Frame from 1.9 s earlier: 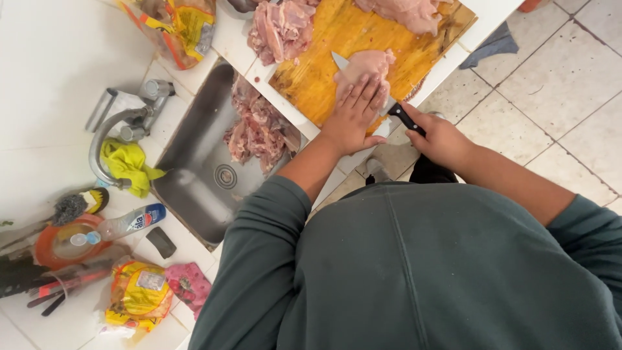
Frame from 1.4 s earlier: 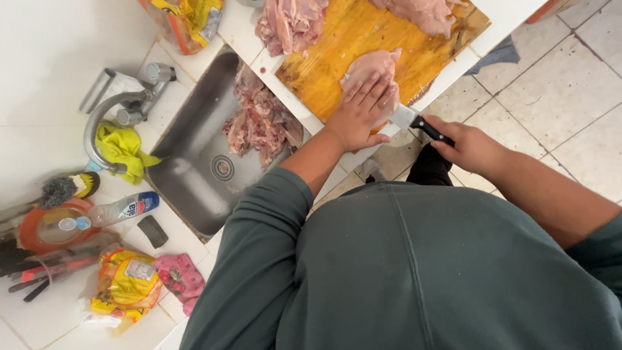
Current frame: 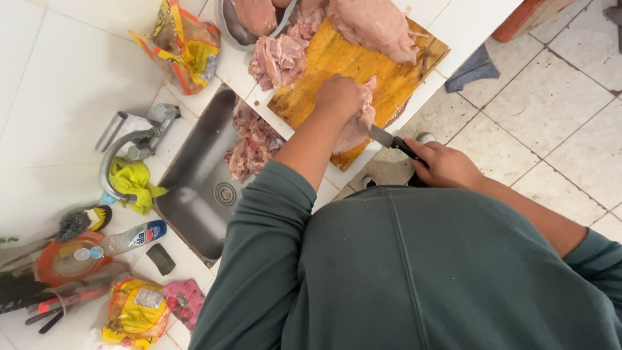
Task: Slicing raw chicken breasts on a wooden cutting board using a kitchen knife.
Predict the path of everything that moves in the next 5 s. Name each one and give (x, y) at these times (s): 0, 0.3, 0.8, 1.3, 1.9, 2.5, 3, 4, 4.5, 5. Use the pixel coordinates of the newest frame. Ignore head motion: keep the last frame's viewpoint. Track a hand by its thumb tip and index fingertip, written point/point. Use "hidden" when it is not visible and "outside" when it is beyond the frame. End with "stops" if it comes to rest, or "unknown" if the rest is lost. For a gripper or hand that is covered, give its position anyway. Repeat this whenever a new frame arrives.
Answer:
black-handled kitchen knife: (385, 138) (384, 138) (382, 138) (383, 136) (366, 124) (372, 128) (368, 123) (377, 143) (375, 140) (362, 128)
raw chicken breast fillet: (354, 119) (354, 120) (348, 118) (346, 113) (340, 114) (344, 102) (342, 102) (341, 104) (335, 104) (336, 103)
left hand: (356, 99)/(353, 89) (358, 102)/(358, 89) (343, 104)/(339, 102) (327, 119)/(333, 114) (323, 128)/(326, 120) (365, 137)/(363, 103) (370, 143)/(363, 107) (364, 134)/(364, 105) stops
right hand: (415, 165)/(407, 137) (414, 165)/(407, 138) (412, 163)/(406, 136) (415, 165)/(410, 135) (397, 152)/(391, 126) (397, 158)/(392, 133) (389, 148)/(383, 123) (402, 170)/(397, 141) (400, 167)/(395, 140) (382, 154)/(375, 128)

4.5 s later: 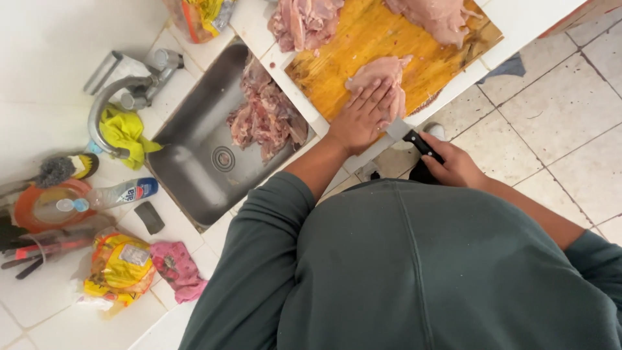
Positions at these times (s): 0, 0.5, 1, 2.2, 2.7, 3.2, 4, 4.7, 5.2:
black-handled kitchen knife: (399, 129) (390, 115) (396, 134) (389, 149) (456, 168) (481, 158) (528, 136) (544, 120) (504, 120)
raw chicken breast fillet: (379, 87) (378, 86) (379, 91) (382, 92) (388, 131) (388, 131) (388, 131) (388, 131) (377, 126)
thin raw chicken slice: hidden hidden hidden hidden (376, 108) (377, 111) (431, 32) outside outside
left hand: (389, 121)/(396, 91) (388, 121)/(396, 92) (389, 121)/(396, 91) (390, 127)/(395, 92) (362, 136)/(369, 111) (359, 127)/(371, 114) (394, 15)/outside outside (365, 116)/(362, 101)
right hand: (422, 162)/(421, 133) (408, 146)/(404, 117) (416, 162)/(412, 133) (421, 172)/(409, 144) (497, 211)/(488, 178) (509, 205)/(507, 172) (551, 188)/(552, 152) (575, 175)/(572, 137) (541, 171)/(534, 135)

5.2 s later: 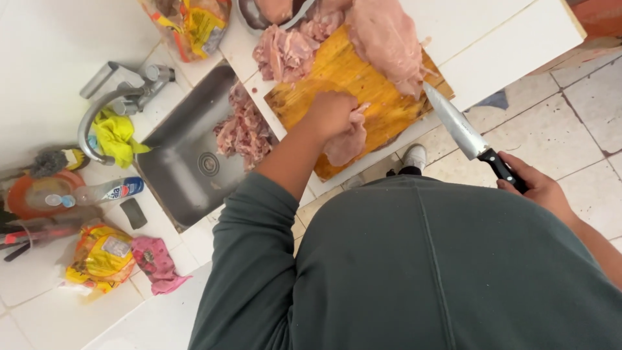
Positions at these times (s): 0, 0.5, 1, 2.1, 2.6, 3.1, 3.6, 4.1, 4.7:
black-handled kitchen knife: (472, 141) (462, 155) (459, 157) (423, 136) (417, 128) (413, 129) (397, 116) (462, 144) (476, 142)
raw chicken breast fillet: (346, 137) (354, 134) (340, 147) (376, 121) (363, 116) (360, 114) (359, 113) (359, 120) (359, 120)
left hand: (348, 130)/(346, 116) (349, 121)/(354, 106) (330, 152)/(336, 140) (381, 130)/(382, 112) (390, 143)/(383, 108) (388, 144)/(380, 107) (387, 140)/(379, 104) (385, 103)/(388, 92) (347, 75)/(345, 63)
right hand: (504, 189)/(499, 156) (489, 201)/(485, 170) (487, 202)/(484, 172) (454, 180)/(450, 149) (448, 174)/(445, 142) (447, 172)/(441, 142) (426, 160)/(421, 128) (486, 196)/(488, 164) (497, 194)/(502, 159)

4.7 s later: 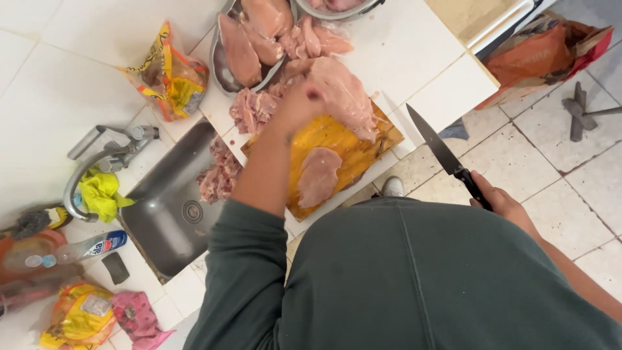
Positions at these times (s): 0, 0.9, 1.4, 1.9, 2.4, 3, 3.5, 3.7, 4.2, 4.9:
black-handled kitchen knife: (449, 160) (433, 159) (420, 165) (431, 168) (424, 163) (399, 158) (411, 162) (414, 162) (426, 163) (413, 162)
raw chicken breast fillet: (319, 176) (319, 176) (319, 176) (319, 176) (319, 176) (319, 176) (319, 176) (333, 149) (335, 161) (343, 130)
left hand: (329, 109)/(326, 99) (318, 123)/(327, 111) (334, 169)/(336, 161) (348, 137)/(352, 131) (266, 158)/(263, 146) (244, 179)/(242, 179) (303, 149)/(304, 124) (345, 142)/(349, 117) (337, 152)/(339, 147) (320, 132)/(317, 123)
right hand: (474, 206)/(473, 174) (460, 201)/(458, 171) (446, 208)/(443, 178) (452, 212)/(452, 182) (447, 206)/(445, 176) (426, 200)/(422, 169) (435, 202)/(433, 172) (439, 203)/(435, 172) (449, 206)/(447, 175) (438, 202)/(434, 171)

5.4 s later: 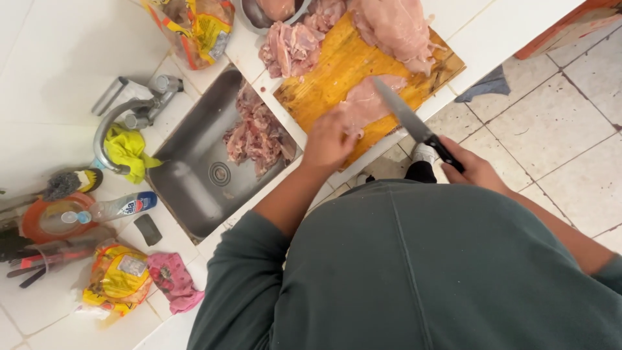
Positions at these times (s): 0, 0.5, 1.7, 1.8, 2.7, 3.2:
black-handled kitchen knife: (417, 126) (413, 122) (363, 139) (352, 138) (418, 120) (416, 121)
raw chicken breast fillet: (369, 101) (351, 111) stops
left hand: (357, 133)/(347, 114) (361, 132)/(364, 122) (350, 164)/(335, 147) (350, 163)/(334, 147) (319, 160)/(303, 153) (311, 152)/(308, 153)
right hand: (437, 168)/(440, 136) (429, 160)/(434, 132) (416, 142)/(383, 135) (403, 140)/(372, 135) (492, 141)/(457, 115) (483, 145)/(449, 116)

